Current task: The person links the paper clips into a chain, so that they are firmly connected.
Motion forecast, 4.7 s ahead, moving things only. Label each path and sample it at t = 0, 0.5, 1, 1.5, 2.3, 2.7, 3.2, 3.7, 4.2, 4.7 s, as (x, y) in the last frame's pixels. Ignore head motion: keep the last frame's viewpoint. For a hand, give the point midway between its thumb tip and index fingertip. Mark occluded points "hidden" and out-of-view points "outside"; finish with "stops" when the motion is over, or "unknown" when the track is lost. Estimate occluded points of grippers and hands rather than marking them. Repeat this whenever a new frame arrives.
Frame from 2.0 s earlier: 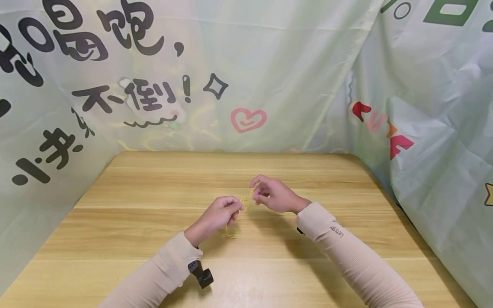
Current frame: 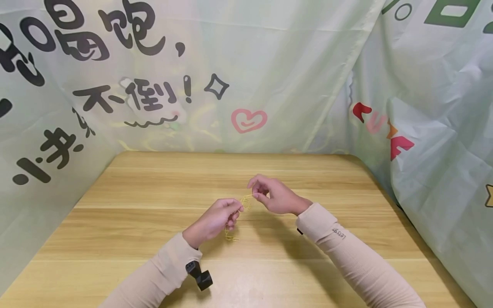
yellow paper clip chain: (230, 228) (234, 226) (237, 225) stops
right hand: (254, 193) (251, 188) (248, 191) (253, 188) (262, 187) (261, 192) (266, 199) stops

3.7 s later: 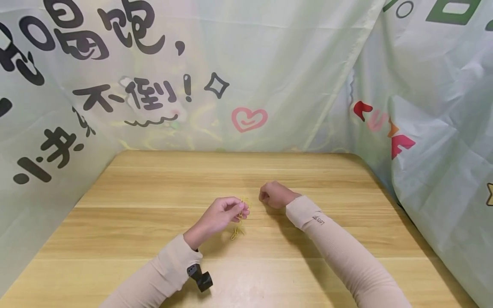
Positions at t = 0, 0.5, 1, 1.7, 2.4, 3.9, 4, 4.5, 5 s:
yellow paper clip: (261, 201) (259, 200) (258, 199) (254, 196) (249, 195) (247, 197) stops
right hand: (267, 201) (268, 199) (264, 199) (257, 199) (252, 195) (251, 198) stops

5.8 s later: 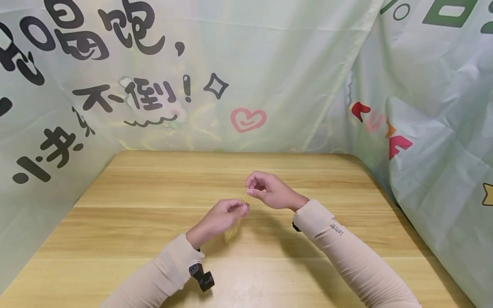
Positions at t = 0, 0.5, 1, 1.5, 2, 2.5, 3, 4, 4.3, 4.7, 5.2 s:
yellow paper clip chain: (233, 227) (242, 221) (239, 221) (238, 220) (239, 220) (238, 221) (238, 221) (236, 219) (233, 224) (229, 228) (229, 228)
yellow paper clip: hidden hidden hidden hidden (250, 209) (252, 204) (254, 198) (250, 195) (247, 194) (245, 196) (245, 199)
right hand: (250, 191) (247, 193) (251, 196) (253, 206) (254, 208) (256, 206) (255, 201) (253, 195) (251, 194) (249, 196) (249, 200)

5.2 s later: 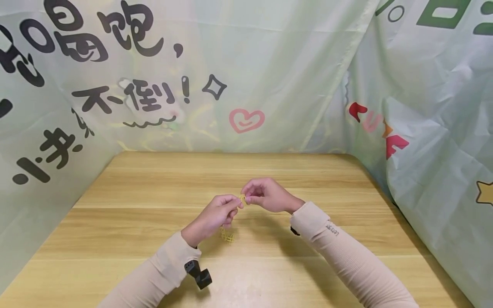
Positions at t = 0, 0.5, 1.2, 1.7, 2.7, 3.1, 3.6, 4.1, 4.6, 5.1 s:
yellow paper clip chain: (227, 228) (227, 228) (233, 223) stops
yellow paper clip: hidden hidden hidden hidden hidden (244, 200) (246, 197) (249, 190) stops

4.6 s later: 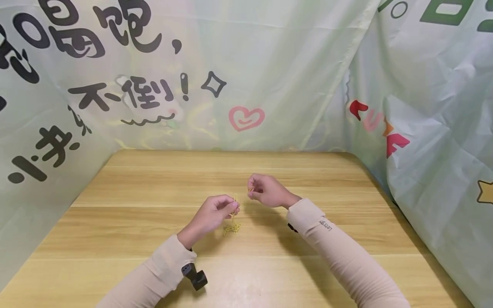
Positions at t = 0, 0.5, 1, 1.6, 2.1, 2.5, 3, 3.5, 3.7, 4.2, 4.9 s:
yellow paper clip: (251, 189) (251, 192) (248, 190) (245, 190) (242, 193) (242, 195) (241, 194) (244, 193) (243, 197) (241, 197) hidden

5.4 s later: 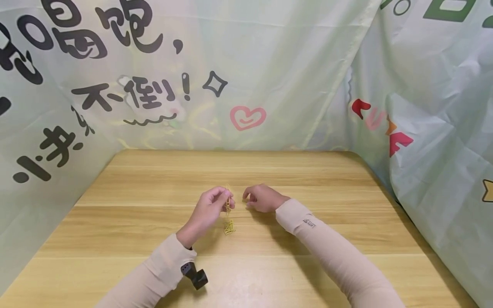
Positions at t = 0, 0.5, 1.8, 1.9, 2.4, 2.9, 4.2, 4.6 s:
yellow paper clip chain: (229, 213) (220, 207) (223, 217) (224, 218) (226, 222) (227, 223) (236, 215) (241, 201)
yellow paper clip: hidden (249, 205) (248, 198) (247, 197) (245, 192) (243, 195) (251, 185) (250, 172)
left hand: (235, 196) (224, 187) (232, 195) (233, 196) (239, 202) (243, 204) (251, 211) (252, 220)
right hand: (249, 204) (252, 206) (248, 193) (248, 192) (247, 192) (247, 195) (255, 182) (254, 163)

